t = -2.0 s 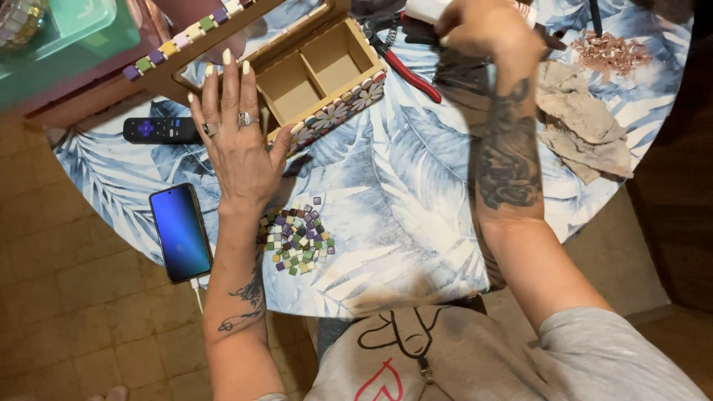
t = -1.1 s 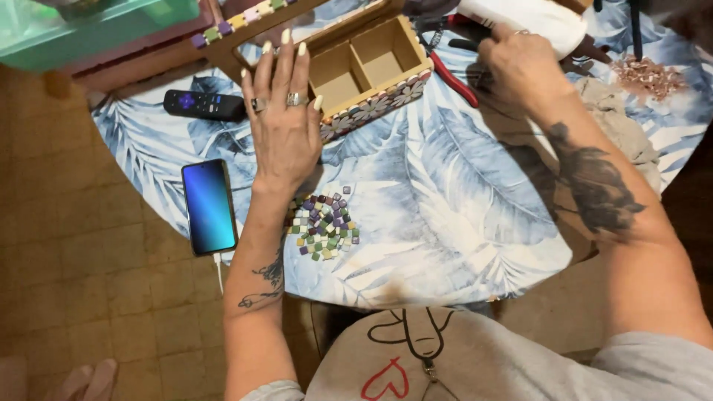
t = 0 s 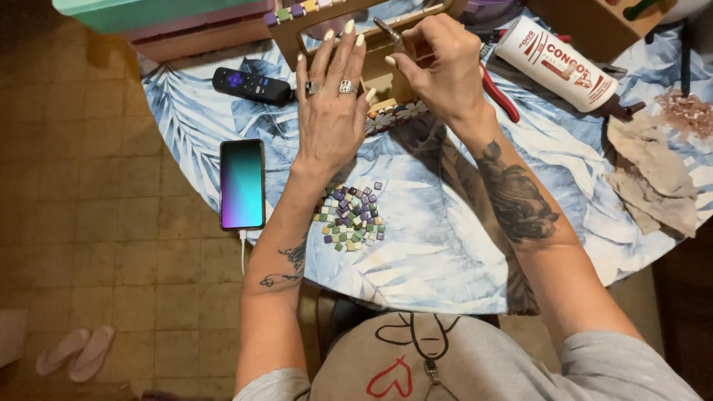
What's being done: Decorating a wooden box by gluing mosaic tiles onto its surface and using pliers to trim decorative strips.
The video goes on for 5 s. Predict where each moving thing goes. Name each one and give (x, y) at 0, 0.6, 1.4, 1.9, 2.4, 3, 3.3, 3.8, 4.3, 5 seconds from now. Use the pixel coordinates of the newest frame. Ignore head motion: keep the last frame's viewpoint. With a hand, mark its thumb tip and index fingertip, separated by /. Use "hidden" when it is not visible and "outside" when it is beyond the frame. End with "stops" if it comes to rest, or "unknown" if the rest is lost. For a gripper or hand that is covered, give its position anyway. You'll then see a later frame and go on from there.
clear plastic stick tool: (389, 32) (385, 37) (374, 54) (374, 48) (375, 62) (394, 62) (404, 43) (397, 49) stops
left hand: (369, 96)/(361, 42) (369, 97)/(360, 42) (357, 92)/(356, 38) (354, 91)/(354, 37) (345, 92)/(354, 34) (385, 104)/(346, 34) stops
right hand: (393, 56)/(413, 49) (389, 60)/(407, 50) (375, 66)/(378, 38) (377, 60)/(385, 38) (370, 68)/(380, 53) (389, 58)/(393, 46) (415, 27)/outside (399, 24)/outside (397, 18)/(424, 22) (393, 20)/(416, 22)

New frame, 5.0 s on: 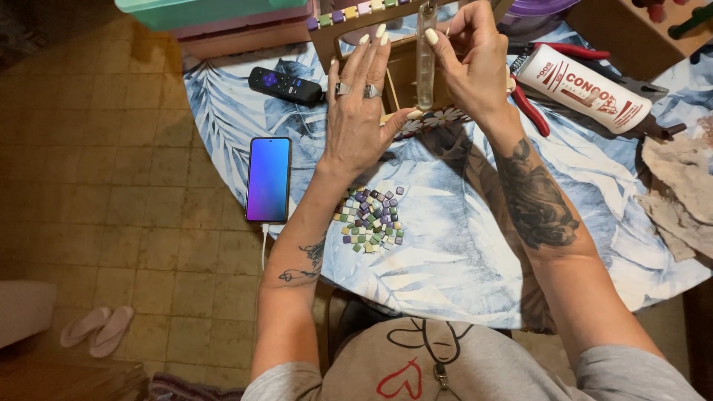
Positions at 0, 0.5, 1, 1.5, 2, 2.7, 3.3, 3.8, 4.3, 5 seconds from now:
pile of small colored mosaic tiles: (371, 218) (371, 218) (371, 218) (371, 218) (371, 218) (371, 218) (371, 218) (371, 218) (366, 221) (381, 203)
wooden mosaic box with hinged lid: (419, 77) (418, 76) (418, 78) (418, 78) (419, 78) (422, 93) stops
left hand: (418, 112)/(385, 45) (418, 112)/(385, 44) (419, 112)/(383, 45) (419, 112)/(383, 45) (420, 112)/(384, 45) (404, 124)/(411, 77) (510, 345)/(520, 240) (460, 267)/(487, 264) (369, 242)/(337, 208) (361, 210)/(323, 179)
right hand: (430, 30)/(453, 34) (410, 52)/(443, 45) (411, 56)/(445, 50) (408, 60)/(439, 51) (408, 61)/(445, 52) (460, 113)/(482, 65) (515, 298)/(536, 244) (486, 365)/(462, 277) (376, 291)/(359, 202) (378, 256)/(367, 175)

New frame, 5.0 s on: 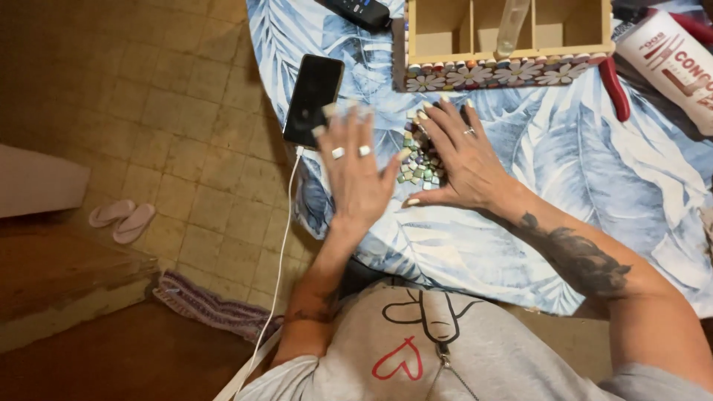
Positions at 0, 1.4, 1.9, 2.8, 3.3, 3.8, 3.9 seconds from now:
left hand: (403, 155)/(373, 112) (543, 172)/(522, 115) (535, 317)/(593, 262) (326, 111)/(271, 89) (519, 120)/(510, 60) (593, 215)/(624, 193) (584, 215)/(622, 189)
right hand: (408, 205)/(419, 118) (494, 270)/(492, 171) (559, 179)/(542, 103) (591, 219)/(558, 166) outside outside outside

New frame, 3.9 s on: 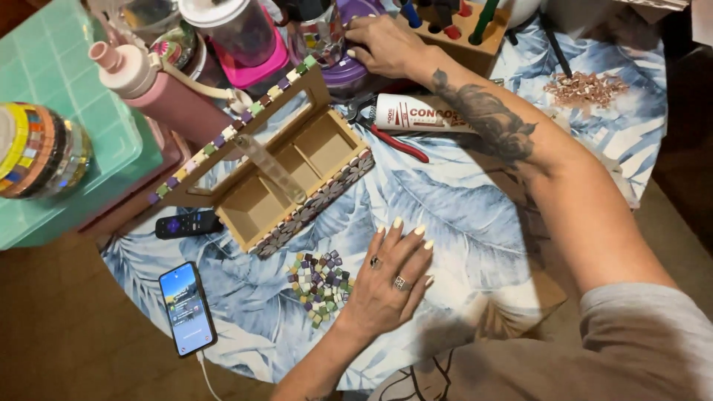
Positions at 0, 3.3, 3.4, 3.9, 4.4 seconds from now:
round light gray pot: (524, 10) (509, 92) (462, 170) (444, 317) (437, 316)
left hand: (430, 278)/(428, 250) (441, 308)/(413, 284) (477, 340)/(449, 310) (430, 375)/(431, 324) (367, 309)/(413, 263)
right hand: (351, 48)/(349, 34) (563, 136)/(578, 104) (533, 208)/(518, 194) (466, 343)/(483, 336) (502, 383)/(460, 341)

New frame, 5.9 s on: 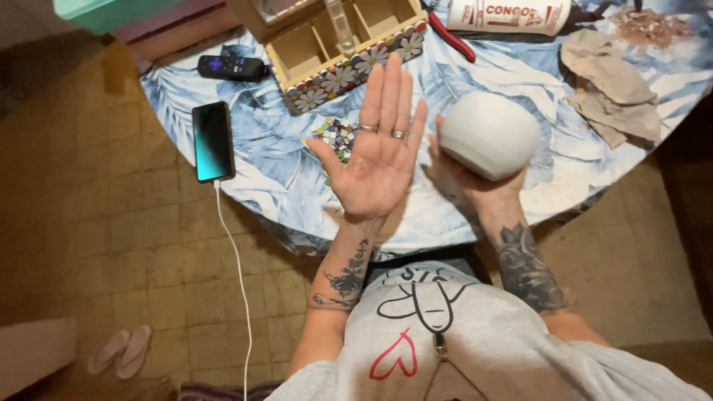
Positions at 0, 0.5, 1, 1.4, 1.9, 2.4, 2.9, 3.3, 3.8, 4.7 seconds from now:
round light gray pot: (488, 136) (465, 136) (465, 136) (437, 133) (418, 134) (454, 145) (488, 145) (469, 149) (439, 103) (427, 94)
left hand: (308, 139)/(379, 71) (519, 179)/(533, 156) (468, 171)/(422, 103) (388, 135)/(420, 114) (376, 147)/(394, 113) (448, 177)/(430, 124) (488, 220)/(480, 170) (474, 207)/(424, 119) (417, 139)/(403, 77) (335, 187)/(328, 175)
right hand: (528, 132)/(476, 113) (523, 133)/(492, 119) (542, 123)/(500, 82) (424, 195)/(406, 178) (460, 215)/(481, 154) (498, 152)/(477, 103) (548, 157)/(505, 98) (490, 180)/(500, 100) (443, 140)/(457, 46) (380, 204)/(370, 155)

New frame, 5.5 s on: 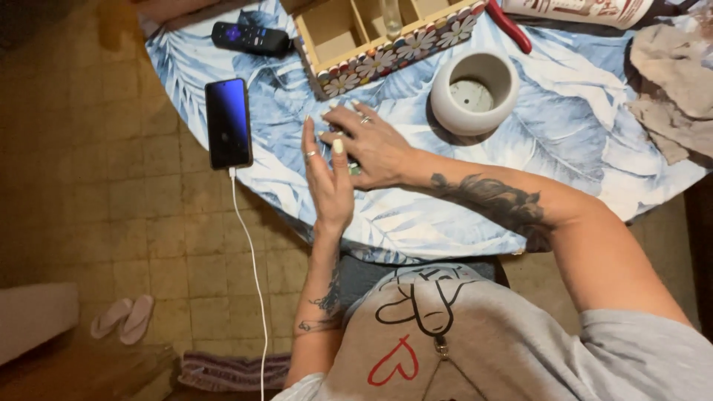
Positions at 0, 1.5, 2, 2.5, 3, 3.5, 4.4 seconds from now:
pile of small colored mosaic tiles: (343, 150) (303, 132) stops
left hand: (339, 146)/(310, 122) (506, 279)/(519, 235) (470, 211)/(470, 146) (516, 153)/(519, 105) (472, 143)/(478, 98) (468, 145)/(477, 99) (493, 134)/(489, 83)
right hand: (333, 183)/(319, 136) (463, 220)/(436, 151) (635, 235)/(589, 206) unknown

